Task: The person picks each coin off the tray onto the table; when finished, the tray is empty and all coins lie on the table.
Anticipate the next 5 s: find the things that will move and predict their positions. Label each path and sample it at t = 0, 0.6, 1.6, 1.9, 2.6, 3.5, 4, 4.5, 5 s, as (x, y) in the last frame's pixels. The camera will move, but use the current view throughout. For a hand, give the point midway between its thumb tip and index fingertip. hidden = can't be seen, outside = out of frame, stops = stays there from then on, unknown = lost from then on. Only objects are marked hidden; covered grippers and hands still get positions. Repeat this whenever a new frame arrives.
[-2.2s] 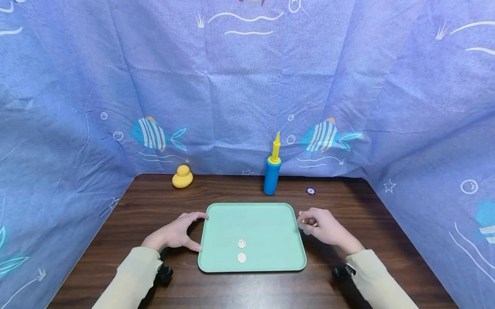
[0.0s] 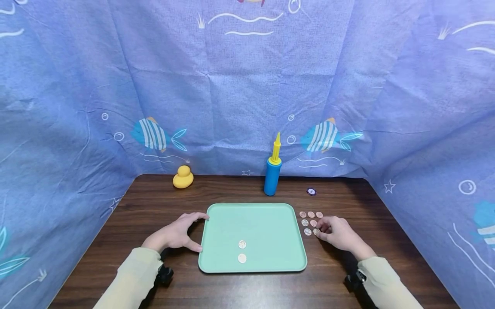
silver coin: (242, 245) (242, 245) (242, 245) (241, 244) (240, 245) (240, 246) (240, 245) (245, 242) (262, 237)
right hand: (318, 233) (303, 224) (247, 245) (240, 247) (240, 248) (239, 248) (239, 247) (245, 246) (261, 238)

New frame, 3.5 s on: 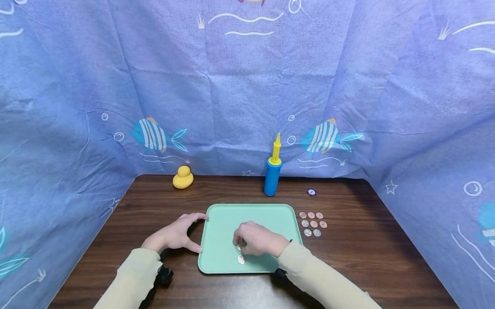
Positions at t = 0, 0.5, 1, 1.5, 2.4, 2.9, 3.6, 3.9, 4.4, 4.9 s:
silver coin: (240, 246) (240, 246) (245, 243) (261, 238) (296, 229) (308, 232) (327, 235) stops
right hand: (239, 249) (239, 247) (244, 247) (261, 239) (295, 230) (312, 232) (328, 236) (328, 236) (328, 234) (325, 226)

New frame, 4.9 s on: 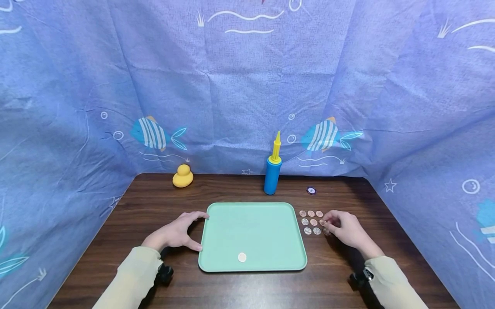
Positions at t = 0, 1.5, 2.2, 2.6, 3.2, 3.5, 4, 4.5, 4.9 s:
right hand: (325, 225) (243, 255) (236, 261) stops

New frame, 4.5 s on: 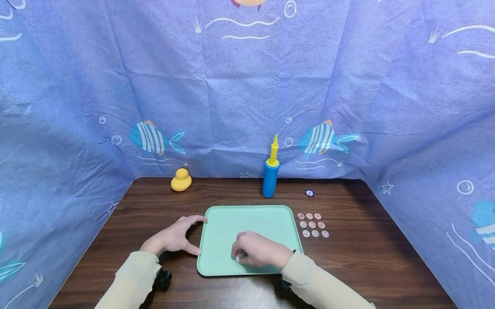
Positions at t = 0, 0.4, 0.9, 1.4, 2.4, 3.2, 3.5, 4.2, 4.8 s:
silver coin: (237, 259) (239, 259) (242, 257) (251, 252) (291, 239) (310, 243) stops
right hand: (235, 261) (236, 261) (238, 259) (249, 254) (291, 240) (311, 244) stops

